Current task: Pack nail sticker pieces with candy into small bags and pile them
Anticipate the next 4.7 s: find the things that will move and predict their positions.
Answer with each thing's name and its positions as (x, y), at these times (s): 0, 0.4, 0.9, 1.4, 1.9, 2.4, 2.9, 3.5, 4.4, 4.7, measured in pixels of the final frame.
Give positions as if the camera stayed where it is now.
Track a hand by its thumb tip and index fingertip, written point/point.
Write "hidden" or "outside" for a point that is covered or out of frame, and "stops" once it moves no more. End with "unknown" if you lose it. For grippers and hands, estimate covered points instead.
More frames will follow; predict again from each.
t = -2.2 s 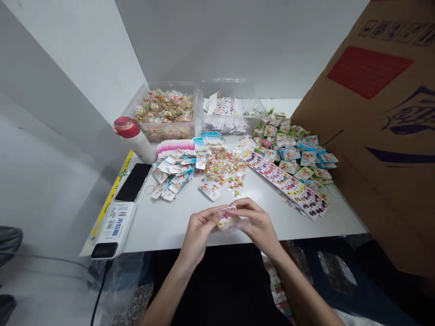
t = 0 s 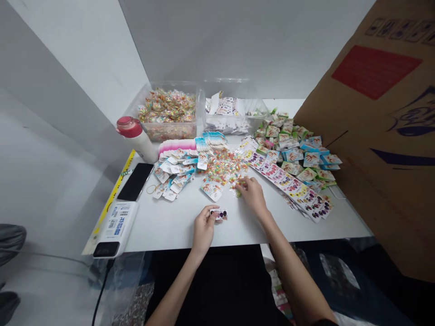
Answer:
nail sticker strip: (218, 215) (217, 211) (222, 213) (235, 202) (229, 216) (228, 221) hidden hidden hidden hidden
small blue and white packet: (212, 190) (212, 190) (212, 190) (213, 190) (222, 228) (227, 231) (230, 231) (233, 231) stops
small wrapped candy: (237, 186) (241, 183) (228, 210) (241, 199) (236, 211) hidden hidden hidden hidden hidden
left hand: (219, 209)/(219, 207) (217, 207)/(216, 206) (222, 212)/(224, 207) (218, 194)/(220, 191) (234, 226)/(233, 223) (238, 229)/(238, 221) (230, 224)/(221, 215) (231, 229)/(217, 220) (229, 229)/(221, 220) (228, 229)/(225, 223)
right hand: (238, 185)/(237, 183) (239, 186)/(239, 179) (228, 212)/(226, 208) (241, 201)/(241, 198) (236, 211)/(235, 205) (232, 220)/(228, 222) (236, 220)/(230, 220) (237, 221)/(235, 209) (235, 222)/(234, 213) (233, 222)/(230, 216)

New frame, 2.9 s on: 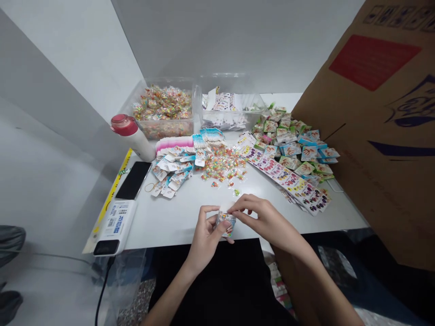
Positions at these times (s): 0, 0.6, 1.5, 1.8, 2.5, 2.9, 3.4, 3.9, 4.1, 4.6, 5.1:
small blue and white packet: (226, 225) (229, 225) (230, 227) (229, 228) (224, 232) (226, 237) (226, 238) (225, 232) (234, 222) (234, 225) (307, 138)
left hand: (228, 219)/(218, 210) (228, 224)/(214, 216) (227, 224)/(218, 215) (226, 224)/(223, 218) (228, 226)/(220, 221) (227, 228)/(221, 215) (225, 227)/(224, 221) (226, 233)/(225, 216) (237, 251)/(227, 202) (240, 249)/(228, 213) (227, 215)/(222, 193)
right hand: (233, 215)/(227, 215) (234, 216)/(233, 204) (232, 217)/(231, 209) (229, 217)/(227, 212) (227, 221)/(230, 223) (228, 225)/(232, 230) (232, 230)/(227, 231) (236, 227)/(228, 216) (240, 215)/(232, 205) (236, 216)/(229, 210) (297, 138)/(306, 129)

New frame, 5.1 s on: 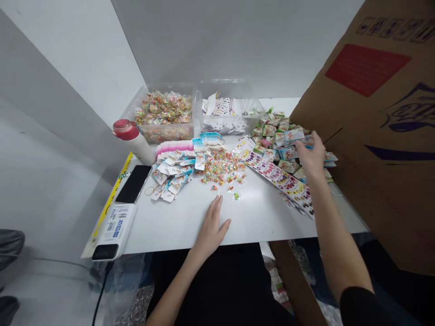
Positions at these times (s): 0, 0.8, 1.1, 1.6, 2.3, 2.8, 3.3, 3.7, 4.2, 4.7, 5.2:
nail sticker strip: (281, 179) (270, 159) (231, 212) (219, 252) (231, 248) (224, 223) (227, 211) (219, 216) (211, 211) (207, 207) (205, 207)
left hand: (227, 220)/(222, 197) (232, 218)/(227, 198) (230, 215)/(209, 186) (219, 212)/(221, 211) (219, 213)/(223, 205) (217, 213)/(218, 204) (215, 214)/(222, 205) (217, 216)/(217, 204) (210, 208)/(208, 200) (205, 206)/(204, 203) (204, 206)/(201, 203)
right hand: (296, 143)/(304, 134) (271, 175)/(271, 166) (235, 215)/(231, 188) (229, 218)/(222, 211) (230, 225)/(222, 212) (231, 219)/(221, 213) (231, 217)/(229, 207) (230, 213)/(222, 212) (227, 191)/(222, 189) (226, 181)/(224, 182) (217, 191)/(217, 192)

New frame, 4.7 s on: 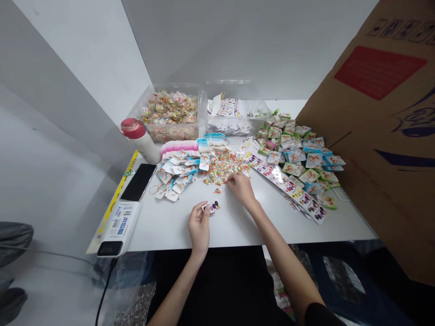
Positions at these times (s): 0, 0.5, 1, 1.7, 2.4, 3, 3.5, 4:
nail sticker strip: (211, 207) (210, 208) (224, 211) (243, 197) (238, 214) (238, 226) (234, 226) (235, 225)
small blue and white packet: (205, 162) (205, 162) (205, 162) (208, 155) (233, 236) (231, 237) (230, 232) (232, 230)
small wrapped candy: (217, 190) (219, 189) (225, 212) (245, 199) (243, 214) (243, 224) hidden hidden
left hand: (209, 206)/(208, 204) (208, 207)/(205, 203) (221, 208)/(223, 208) (210, 164)/(213, 159) (225, 215)/(241, 228) (241, 236)/(241, 225) (241, 228)/(240, 216) (241, 225)/(240, 212)
right hand: (230, 182)/(227, 182) (221, 192)/(221, 193) (227, 211)/(225, 207) (246, 200)/(245, 197) (243, 215)/(241, 211) (242, 224)/(238, 215) (240, 223)/(238, 225) (240, 221)/(237, 222)

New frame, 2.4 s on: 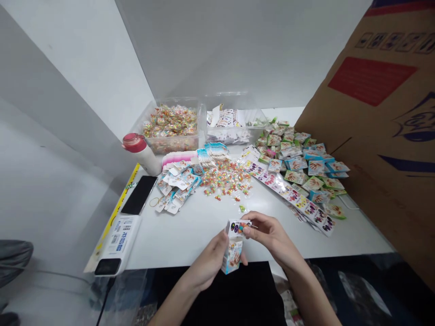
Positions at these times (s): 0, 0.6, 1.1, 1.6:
nail sticker strip: (238, 227) (239, 241) (235, 241) (235, 240)
small wrapped candy: (242, 228) (242, 240) hidden hidden
left hand: (224, 229)/(242, 243) (242, 252)/(242, 239) (241, 243)/(241, 229) (242, 240)/(241, 225)
right hand: (243, 229)/(241, 224) (243, 238)/(238, 229) (241, 237)/(238, 240) (240, 235)/(237, 237)

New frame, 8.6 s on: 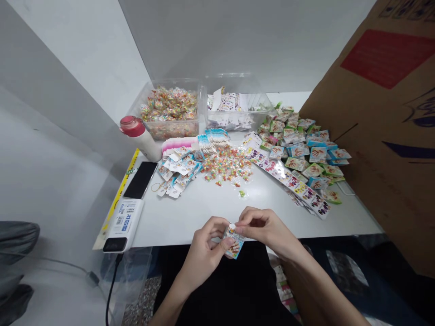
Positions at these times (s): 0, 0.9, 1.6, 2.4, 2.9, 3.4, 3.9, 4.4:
small blue and white packet: (233, 243) (234, 240) (233, 240) (237, 239) (320, 135) (318, 130) stops
nail sticker strip: (288, 179) (288, 179) (288, 179) (288, 179) (288, 179) (291, 177) (294, 166) (230, 219)
left hand: (234, 237)/(230, 229) (233, 235)/(241, 232) (235, 233)/(235, 232) (238, 229)/(237, 235) (218, 209)/(217, 202) (219, 212)/(222, 207) (233, 213)/(237, 209) (230, 224)/(220, 212)
right hand: (236, 230)/(240, 231) (243, 229)/(245, 231) (242, 234)/(240, 230) (240, 234)/(238, 235) (313, 139)/(318, 131) (286, 175)/(287, 172) (285, 173)/(283, 166) (245, 223)/(240, 220)

